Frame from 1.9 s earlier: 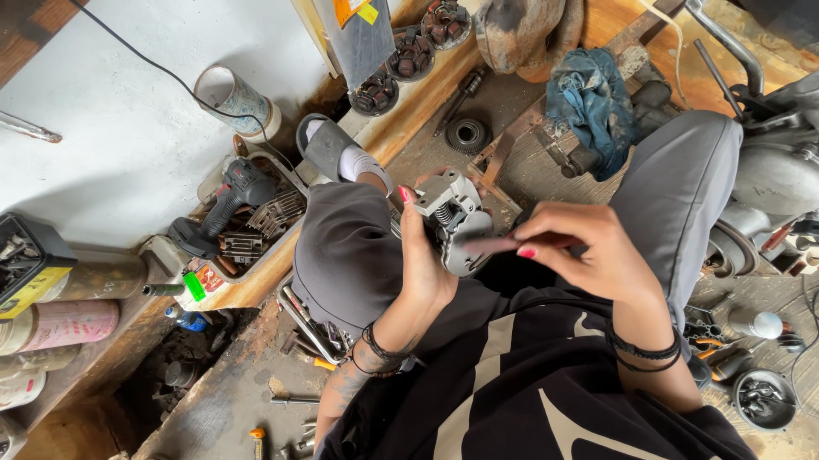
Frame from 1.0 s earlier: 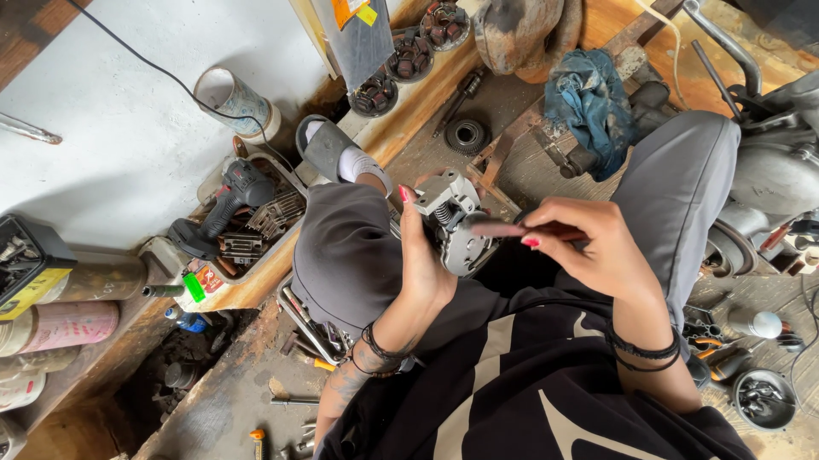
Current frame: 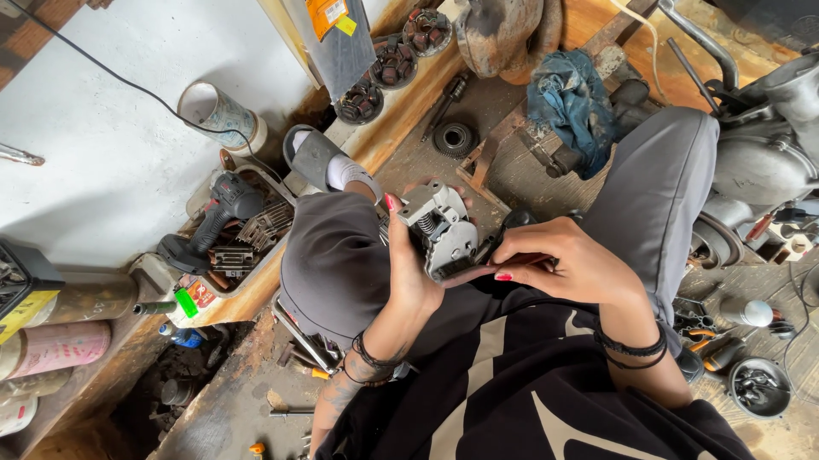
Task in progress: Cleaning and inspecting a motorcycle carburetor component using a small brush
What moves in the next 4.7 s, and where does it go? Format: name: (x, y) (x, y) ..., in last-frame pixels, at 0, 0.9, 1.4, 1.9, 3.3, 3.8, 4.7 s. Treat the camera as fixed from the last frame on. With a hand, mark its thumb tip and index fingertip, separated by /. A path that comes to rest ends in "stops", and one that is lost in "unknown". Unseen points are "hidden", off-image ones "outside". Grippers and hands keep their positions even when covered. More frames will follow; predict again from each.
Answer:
silver metal assembly with spring and round plate: (439, 233) (440, 232) (440, 233) (442, 234) (427, 281) (456, 284) (413, 266)
small reddish-handled brush: (477, 271) (482, 263) (486, 247) (491, 232) (478, 233) (574, 184) (489, 280)
left hand: (392, 198)/(435, 190) (390, 192)/(432, 184) (389, 193)/(431, 185) (390, 194)/(432, 184) (410, 259)/(453, 240) (414, 273)/(491, 248) (355, 277)/(386, 183)
right hand: (492, 264)/(488, 272) (497, 256)/(496, 262) (502, 246)/(499, 252) (509, 236)/(500, 236) (507, 237)/(471, 222) (609, 186)/(585, 174) (517, 268)/(507, 258)

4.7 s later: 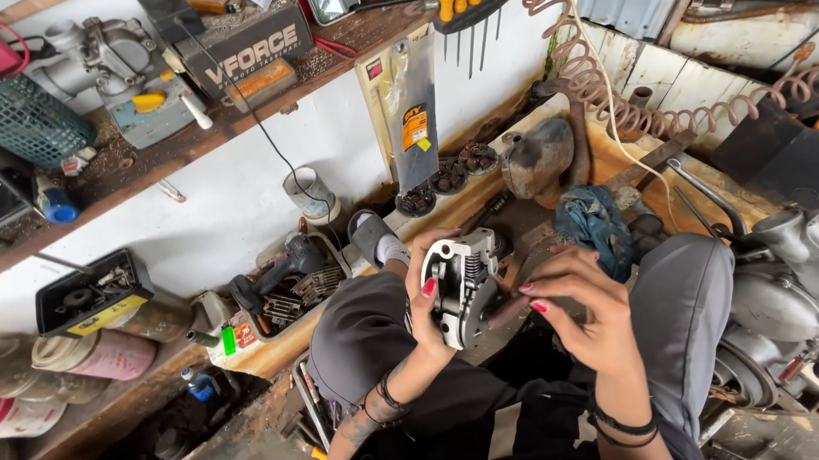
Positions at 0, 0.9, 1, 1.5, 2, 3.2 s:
silver metal assembly with spring and round plate: (461, 286) (465, 282) (467, 283) (461, 266) stops
small reddish-handled brush: (512, 308) (511, 300) (521, 282) (526, 268) (508, 285) (512, 276)
left hand: (423, 280)/(450, 232) (433, 261)/(468, 228) (432, 262)/(465, 227) (418, 225)/(452, 223) (425, 235)/(442, 236) (422, 239)/(439, 239)
right hand: (533, 299)/(526, 295) (515, 308)/(514, 303) (537, 282)/(528, 283) (532, 279)/(533, 272) (514, 293)/(521, 287) (518, 286)/(521, 285)

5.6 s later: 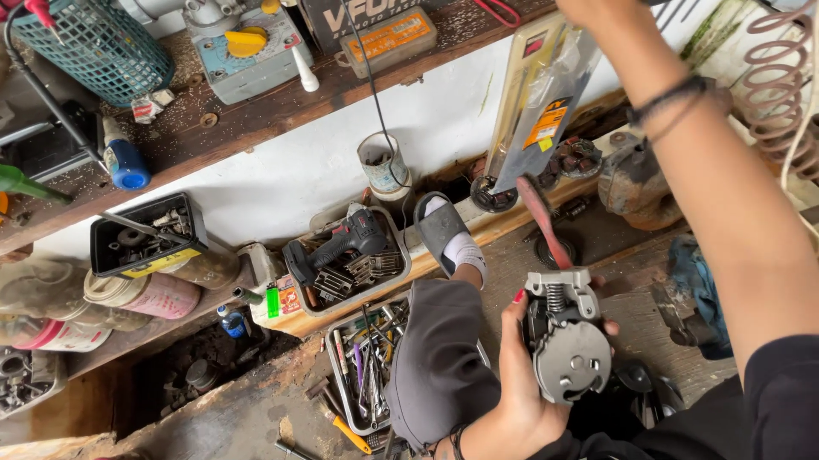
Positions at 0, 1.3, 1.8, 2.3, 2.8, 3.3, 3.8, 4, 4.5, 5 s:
silver metal assembly with spring and round plate: (567, 336) (601, 357) (596, 373) (613, 389) (620, 399) (640, 413) (633, 393) (617, 375) (621, 377) (626, 386)
small reddish-handled brush: (545, 224) outside (686, 405) (694, 400) (684, 388) (705, 406) (657, 424) (649, 436) (683, 400) (657, 436)
left hand: (529, 293)/(587, 280) (566, 301)/(644, 321) (576, 335)/(606, 308) (593, 355)/(626, 321) (600, 364)/(623, 332) (638, 388)/(645, 351) (612, 358)/(641, 331) (588, 335)/(624, 316) (591, 333)/(626, 319) (584, 343)/(625, 329)

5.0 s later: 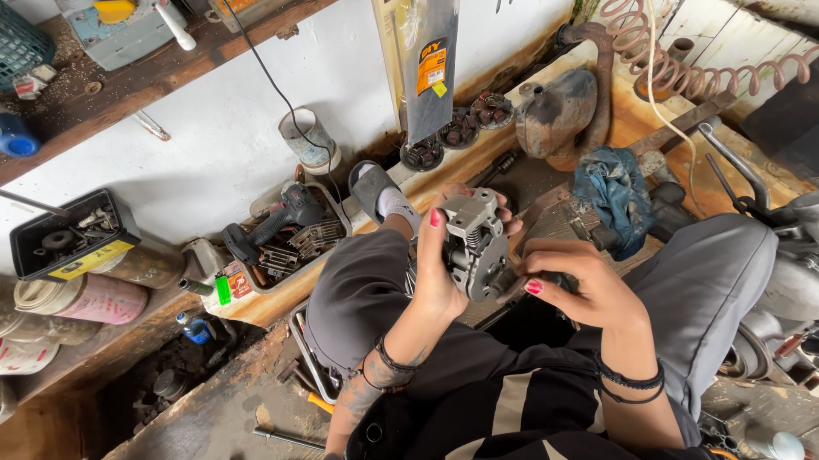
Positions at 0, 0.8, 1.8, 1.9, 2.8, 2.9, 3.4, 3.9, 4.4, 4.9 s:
silver metal assembly with spring and round plate: (476, 244) (477, 253) (473, 249) (472, 247) (479, 255) (474, 250) (479, 266) stops
small reddish-handled brush: (516, 286) (516, 288) (516, 267) (499, 308) (526, 268) (505, 296) (528, 281) (519, 292) (506, 306) (514, 293)
left hand: (433, 212)/(474, 201) (439, 222)/(475, 214) (449, 229)/(473, 204) (445, 224)/(470, 199) (449, 233)/(484, 201) (441, 228)/(477, 200) (453, 256)/(488, 218) stops
right hand: (525, 275)/(522, 289) (514, 283)/(522, 305) (519, 276)/(520, 296) (498, 304)/(510, 317) (527, 279)/(529, 289) (511, 293)/(520, 303) (523, 294)/(529, 294) (514, 301)/(522, 299) (506, 312)/(526, 308) (514, 305)/(528, 305)

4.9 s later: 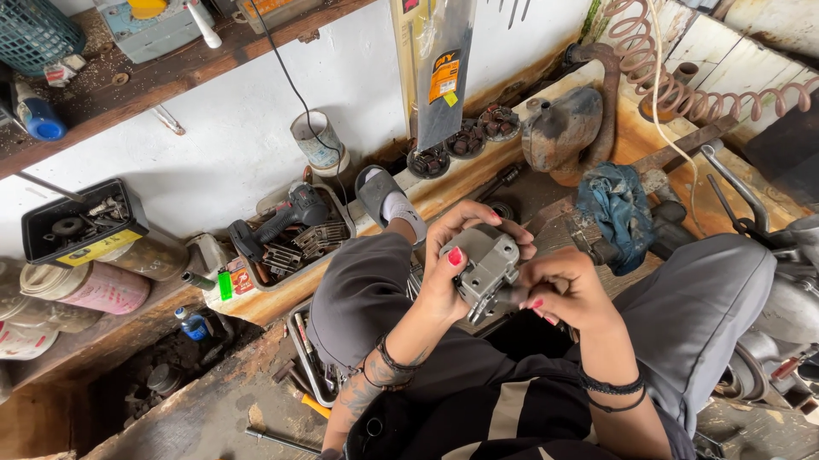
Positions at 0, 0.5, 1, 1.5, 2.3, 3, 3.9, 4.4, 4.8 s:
small reddish-handled brush: (518, 296) (520, 296) (517, 301) (509, 311) (506, 313) (516, 295) (511, 317) (509, 307) (512, 306)
left hand: (458, 254)/(495, 223) (455, 258)/(502, 227) (453, 259)/(503, 226) (428, 265)/(480, 181) (427, 263)/(461, 156) (431, 262)/(466, 160) (433, 259)/(468, 162) (427, 254)/(456, 152) (427, 249)/(444, 147)
right hand: (518, 307)/(531, 309) (522, 302)/(529, 300) (520, 307)/(520, 297) (509, 320)/(504, 307) (506, 320)/(505, 310) (519, 306)/(519, 310) (517, 320)/(517, 328) (513, 310)/(515, 326) (513, 307)/(534, 328)

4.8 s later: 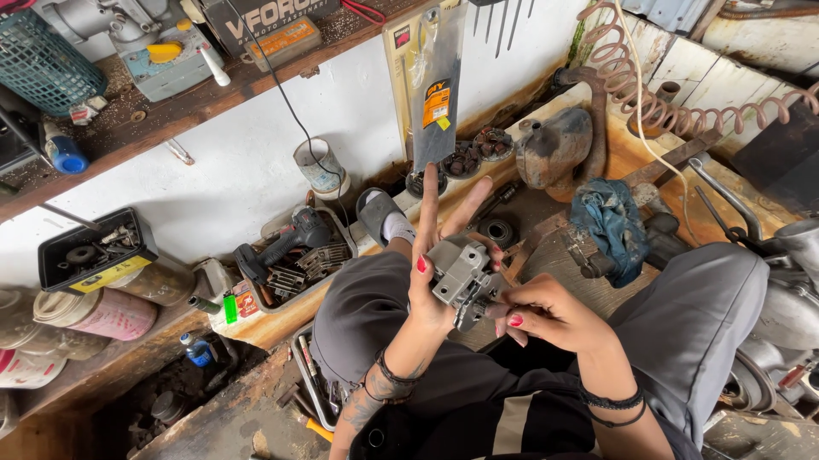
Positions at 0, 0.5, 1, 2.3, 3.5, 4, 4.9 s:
small reddish-handled brush: (502, 314) (504, 308) (501, 315) (511, 299) (510, 302) (507, 299) (497, 309)
left hand: (418, 262)/(433, 169) (416, 258)/(436, 170) (418, 290)/(426, 168) (424, 283)/(438, 170) (418, 273)/(468, 227) (419, 266)/(462, 242) (420, 262)/(462, 238)
right hand: (501, 315)/(523, 335) (507, 313)/(530, 331) (504, 315)/(525, 334) (512, 301)/(525, 325) (509, 303)/(532, 323) (507, 301)/(527, 325) (497, 315)/(509, 332)

